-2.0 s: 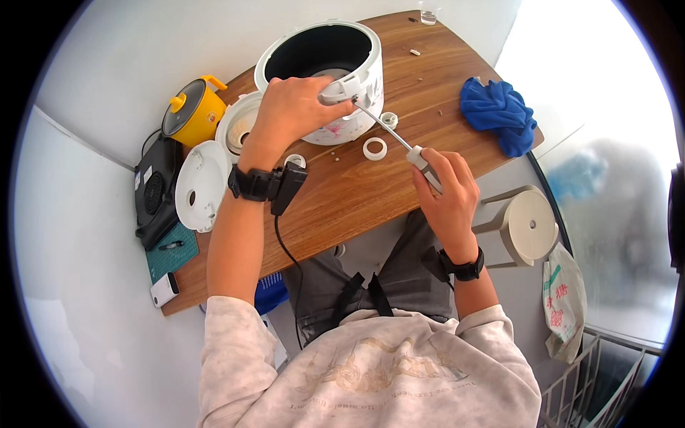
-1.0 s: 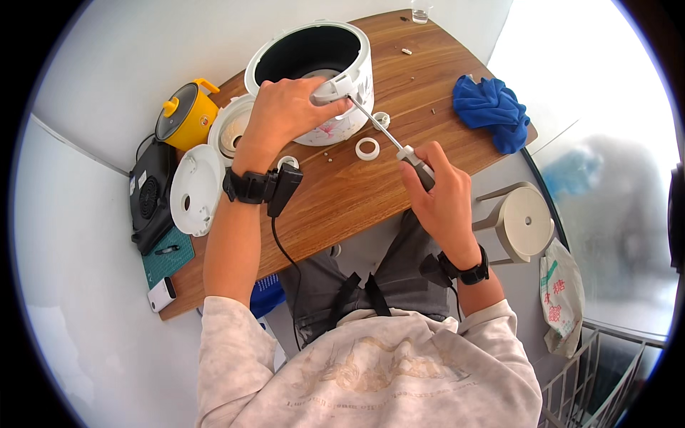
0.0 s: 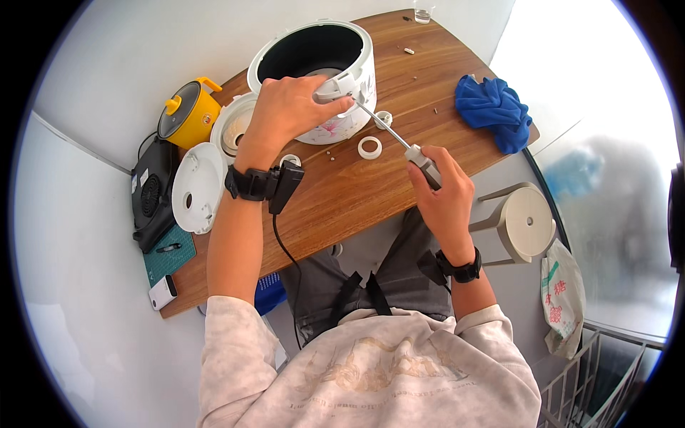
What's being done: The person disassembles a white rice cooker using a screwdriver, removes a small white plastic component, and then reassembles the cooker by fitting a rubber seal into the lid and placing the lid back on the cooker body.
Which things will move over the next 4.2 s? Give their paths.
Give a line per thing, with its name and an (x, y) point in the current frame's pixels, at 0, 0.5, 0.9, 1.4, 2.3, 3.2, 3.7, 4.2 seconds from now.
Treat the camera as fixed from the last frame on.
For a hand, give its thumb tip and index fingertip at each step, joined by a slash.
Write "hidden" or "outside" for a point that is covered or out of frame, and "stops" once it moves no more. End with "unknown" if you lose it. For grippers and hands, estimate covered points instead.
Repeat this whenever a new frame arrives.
gray and white screwdriver: (409, 149) (412, 141) (413, 139) (423, 123) (382, 157) (410, 145) (411, 139) (415, 129)
right hand: (410, 166)/(422, 153) (422, 157)/(425, 142) (435, 159)/(425, 141) (434, 141)/(439, 126) (390, 160)/(388, 176) (413, 162)/(419, 144) (427, 154)/(421, 135) (423, 147)/(428, 125)

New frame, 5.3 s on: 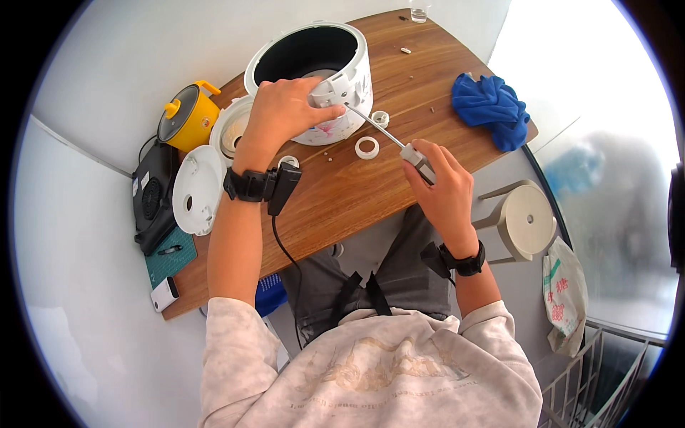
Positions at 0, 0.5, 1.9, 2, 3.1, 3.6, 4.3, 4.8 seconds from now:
gray and white screwdriver: (404, 148) (404, 140) (396, 156) (396, 155) (404, 138) (413, 126) (367, 158) (396, 152)
right hand: (406, 161)/(414, 145) (407, 157)/(414, 138) (398, 165)/(401, 153) (398, 166)/(403, 149) (409, 155)/(411, 128) (414, 142)/(418, 117) (382, 159)/(358, 168) (394, 166)/(400, 142)

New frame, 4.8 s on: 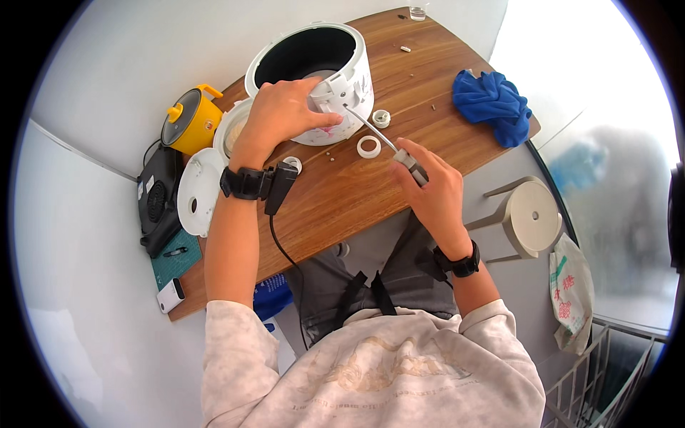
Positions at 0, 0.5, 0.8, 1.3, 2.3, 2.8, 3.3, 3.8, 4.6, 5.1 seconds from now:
gray and white screwdriver: (397, 151) (399, 147) (396, 145) (398, 144) (400, 142) (406, 137) (410, 126) (406, 130) (378, 152) (405, 145)
left hand: (339, 119)/(322, 85) (336, 120)/(320, 85) (336, 123)/(309, 101) (336, 123)/(299, 107) (337, 123)/(296, 104) (337, 121)/(297, 107) (340, 118)/(296, 104) (338, 115)/(300, 105) stops
right hand: (395, 165)/(400, 140) (397, 158)/(402, 132) (395, 157)/(400, 131) (397, 157)/(402, 131) (399, 155)/(402, 129) (405, 148)/(407, 124) (412, 141)/(410, 115) (405, 143)/(404, 128) (389, 152)/(368, 158) (404, 157)/(410, 137)

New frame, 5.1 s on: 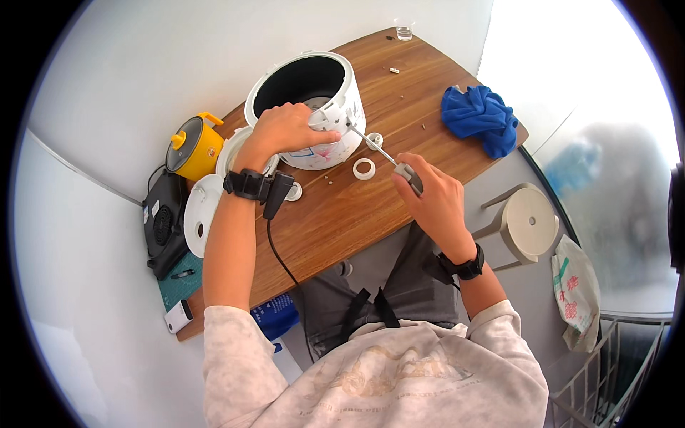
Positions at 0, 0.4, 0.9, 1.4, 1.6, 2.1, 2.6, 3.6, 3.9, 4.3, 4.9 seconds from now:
gray and white screwdriver: (396, 165) (389, 161) (384, 166) (383, 165) (383, 165) (377, 162) (374, 171) (387, 169) (391, 165) (388, 159) (387, 147)
right hand: (396, 177)/(401, 157) (391, 175)/(394, 155) (388, 179)/(389, 159) (388, 180)/(386, 160) (387, 181)/(385, 160) (392, 184)/(381, 161) (370, 181)/(376, 171) (389, 183)/(387, 160) (397, 180)/(390, 157) (398, 174)/(387, 153) (405, 172)/(390, 145)

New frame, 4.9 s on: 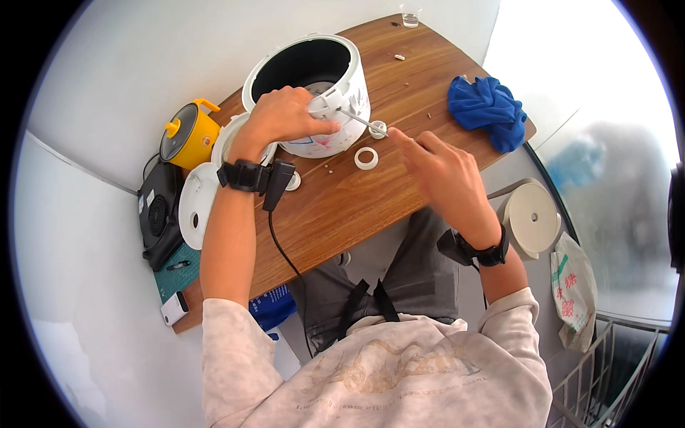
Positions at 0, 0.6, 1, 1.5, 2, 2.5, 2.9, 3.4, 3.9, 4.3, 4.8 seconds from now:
gray and white screwdriver: (393, 137) (361, 171) (395, 164) (395, 155) (398, 147) (407, 128) (405, 112) (385, 156) (360, 172) (387, 165) (388, 155)
right hand: (411, 164)/(396, 135) (360, 172)/(345, 153) (396, 172)/(391, 160) (398, 167)/(396, 148) (404, 159)/(398, 142) (415, 139)/(406, 123) (415, 125)/(404, 106) (384, 169)/(377, 149) (372, 169)/(347, 159) (385, 175)/(386, 151) (392, 172)/(388, 150)

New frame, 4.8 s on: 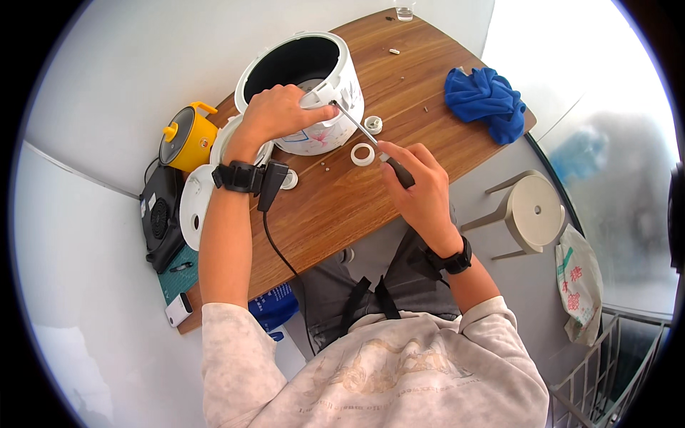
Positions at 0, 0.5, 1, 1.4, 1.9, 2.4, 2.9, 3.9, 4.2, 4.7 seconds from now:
gray and white screwdriver: (381, 151) (381, 148) (366, 152) (357, 163) (366, 164) (419, 154) (397, 142) (314, 191) stops
left hand: (333, 116)/(297, 113) (333, 115)/(297, 111) (330, 122)/(299, 111) (330, 120)/(299, 112) (331, 118)/(300, 110) (335, 113)/(318, 94) (320, 133)/(328, 85) (323, 132)/(326, 90) (322, 127)/(323, 88) (298, 130)/(283, 98)
right hand: (387, 167)/(382, 145) (388, 165)/(381, 144) (366, 172)/(365, 147) (352, 171)/(349, 154) (379, 160)/(368, 151) (422, 157)/(428, 148) (410, 143)/(419, 133) (320, 117)/(357, 84) (321, 115)/(358, 81) (336, 103)/(363, 67)

